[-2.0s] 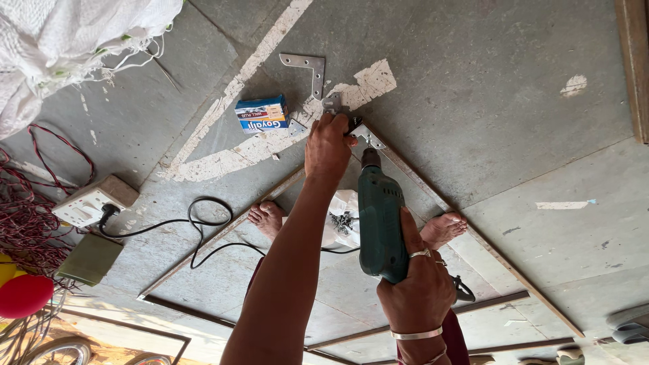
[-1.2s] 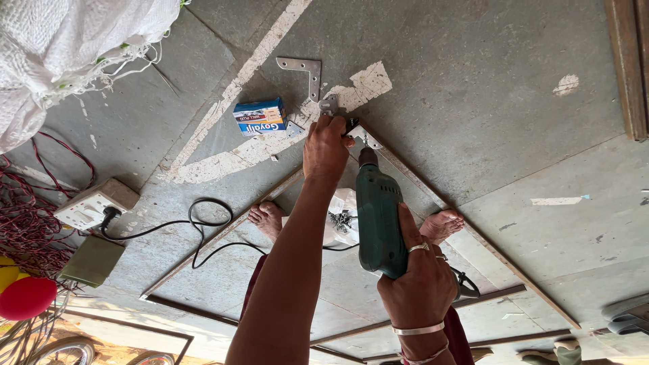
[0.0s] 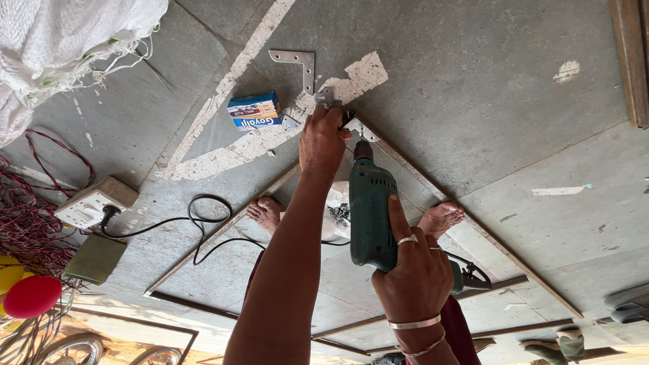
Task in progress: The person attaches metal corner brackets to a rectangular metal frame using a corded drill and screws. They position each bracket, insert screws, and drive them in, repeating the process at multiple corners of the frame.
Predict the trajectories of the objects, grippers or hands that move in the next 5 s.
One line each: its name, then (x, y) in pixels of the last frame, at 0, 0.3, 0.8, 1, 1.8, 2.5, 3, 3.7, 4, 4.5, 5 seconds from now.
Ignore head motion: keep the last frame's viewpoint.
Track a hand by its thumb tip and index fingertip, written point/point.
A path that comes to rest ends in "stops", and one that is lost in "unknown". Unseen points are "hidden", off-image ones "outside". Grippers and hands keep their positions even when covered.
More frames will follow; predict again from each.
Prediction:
green corded drill: (373, 213) (374, 212) (377, 212) (372, 214) (377, 208) (392, 226) (415, 237) (397, 240) stops
left hand: (347, 134)/(338, 125) (348, 133)/(338, 125) (347, 133)/(338, 125) (348, 133)/(338, 125) (347, 132)/(338, 125) (347, 130)/(339, 124) (348, 131)/(339, 132) (308, 121)/(303, 123) (280, 122)/(268, 131) (273, 144)/(265, 154) (308, 131)/(309, 130)
right hand: (390, 265)/(399, 197) (395, 269)/(397, 196) (395, 263)/(401, 195) (391, 266)/(396, 199) (399, 255)/(399, 190) (397, 266)/(417, 219) (406, 277)/(441, 238) (388, 279)/(422, 239) (387, 276)/(419, 238) (388, 275)/(419, 236) (390, 274)/(419, 233)

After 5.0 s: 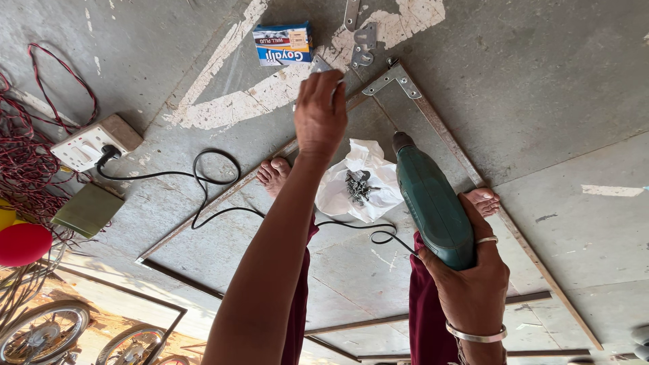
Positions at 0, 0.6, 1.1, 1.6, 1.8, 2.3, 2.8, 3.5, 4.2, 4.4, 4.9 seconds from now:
green corded drill: (433, 205) (438, 201) (440, 198) (437, 200) (434, 202) (409, 192) (410, 180) (402, 174) (394, 167) (395, 163) (392, 159)
small silver screw: hidden hidden (372, 104) (371, 107) (370, 107) (389, 96) (387, 90) (388, 91) (385, 83) stops
left hand: (340, 80)/(341, 79) (371, 69)/(390, 53) (353, 102)/(363, 98) (358, 101)/(370, 101) (359, 98)/(372, 102) (383, 87)/(393, 93) (381, 81)/(395, 87) (379, 83)/(394, 90) (414, 126)/(414, 153) (413, 125)/(413, 150) (407, 120)/(413, 147)
right hand: (420, 247)/(462, 201) (425, 246)/(469, 199) (424, 250)/(465, 199) (422, 252)/(463, 201) (423, 252)/(463, 201) (406, 234)/(437, 185) (414, 223)/(440, 168) (411, 220)/(430, 158) (410, 231)/(425, 147) (410, 227)/(427, 141) (415, 215)/(421, 135)

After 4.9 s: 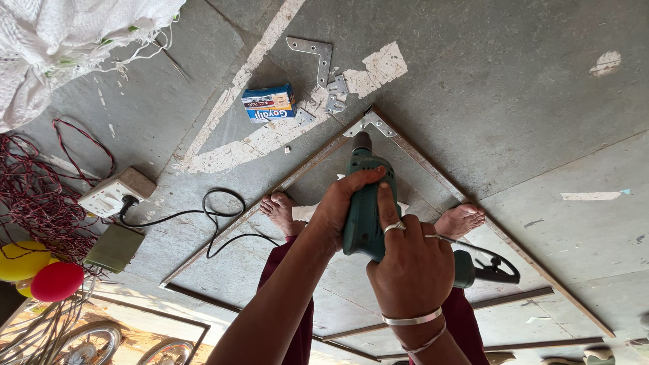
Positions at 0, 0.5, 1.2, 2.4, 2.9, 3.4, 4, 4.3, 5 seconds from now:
green corded drill: (369, 205) (376, 201) (422, 284) (412, 288) (416, 279) (423, 270) (418, 229) (413, 225) (403, 220)
small silver screw: hidden hidden hidden (357, 198) (364, 192) (367, 184) (392, 134) stops
left hand: (378, 170)/(389, 189) (383, 164)/(394, 180) (355, 217)/(339, 209) (348, 194)/(362, 200) (358, 188)/(369, 194) (360, 179)/(372, 184) (386, 137)/(404, 138) (383, 134)/(398, 137) (415, 182)/(406, 186)
right hand: (393, 252)/(389, 188) (398, 245)/(394, 179) (425, 324)/(446, 277) (418, 325)/(434, 279) (420, 316)/(440, 272) (428, 306)/(449, 264) (421, 261)/(444, 223) (410, 258)/(439, 218) (420, 271)/(429, 204)

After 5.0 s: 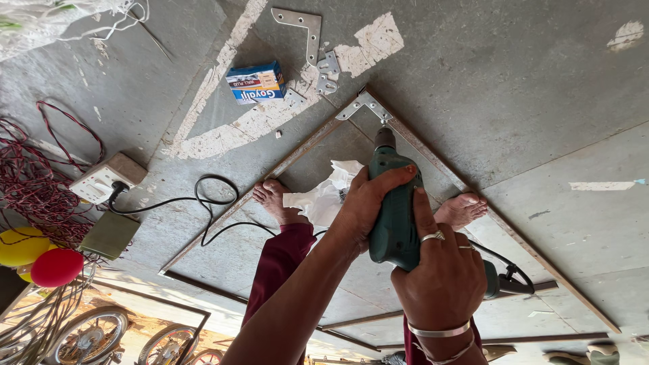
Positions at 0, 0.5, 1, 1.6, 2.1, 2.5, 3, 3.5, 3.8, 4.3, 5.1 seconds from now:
green corded drill: (396, 208) (392, 202) (399, 198) (422, 278) (426, 276) (420, 277) (422, 268) (382, 236) (374, 212) (359, 210) (354, 199)
small silver screw: hidden hidden hidden hidden (351, 204) (355, 174) (361, 172) (362, 135) (356, 114) (345, 119) (345, 118)
left hand: (409, 167)/(401, 172) (399, 160)/(402, 168) (406, 156)/(400, 164) (352, 209)/(336, 199) (346, 207)/(344, 206) (337, 179)/(343, 180) (345, 170)/(352, 173) (348, 136)/(355, 136) (344, 117)/(349, 119) (363, 166)/(358, 173) (361, 153)/(356, 161)
right hand: (413, 262)/(423, 191) (411, 256)/(417, 188) (420, 253)/(420, 180) (426, 318)/(447, 268) (428, 316)/(451, 270) (417, 320)/(443, 271) (455, 297)/(448, 263) (395, 270)/(405, 229) (399, 251)/(395, 202) (383, 260)/(378, 195) (377, 241)/(369, 178)

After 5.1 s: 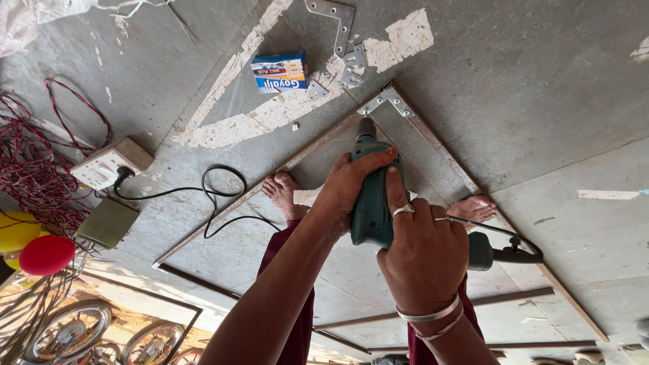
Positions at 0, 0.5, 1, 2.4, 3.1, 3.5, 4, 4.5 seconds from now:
green corded drill: (377, 193) (375, 195) (391, 267) (328, 290) (339, 259) (354, 272) (395, 313) outside
white wrapper with pile of screws: (314, 195) (314, 195) (314, 195) (314, 195) (314, 195) (369, 229) (413, 257) (457, 318)
left hand: (388, 147)/(378, 156) (389, 147)/(388, 162) (308, 125)/(276, 106) (313, 270)/(314, 273) (341, 245)/(343, 215) (350, 253)/(349, 224) (404, 284)/(399, 270) (472, 364)/(464, 353)
right hand: (399, 236)/(398, 171) (403, 228)/(394, 172) (396, 315)/(412, 262) (346, 336)/(334, 292) (378, 211)/(397, 170) (401, 210)/(396, 199) (430, 258)/(428, 246) (450, 326)/(448, 314)

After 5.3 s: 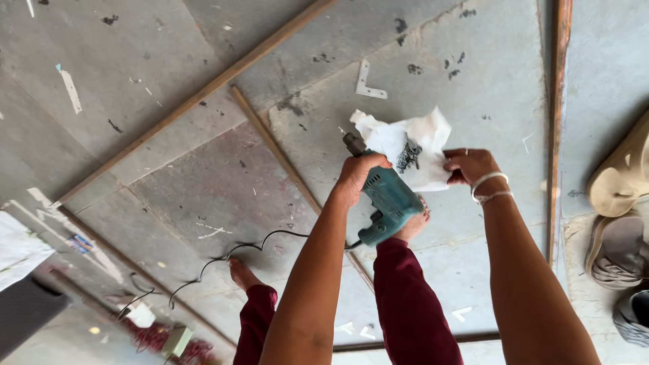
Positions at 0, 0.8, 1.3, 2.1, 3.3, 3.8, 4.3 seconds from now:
green corded drill: (387, 195) (377, 179) (374, 174) stops
long rusty metal tube: (218, 81) (218, 81) (218, 81) (275, 88) (249, 90) (200, 117) (285, 95)
rusty metal tube with silver side: (557, 132) (557, 132) (583, 119) (559, 103) (574, 117) (574, 116) (569, 101)
left hand: (385, 161)/(385, 164) (396, 162)/(376, 149) (361, 41)/(348, 32) outside outside outside outside
right hand: (445, 161)/(440, 150) (496, 126)/(516, 101) (536, 24)/outside (502, 1)/outside (494, 3)/outside (490, 7)/outside outside

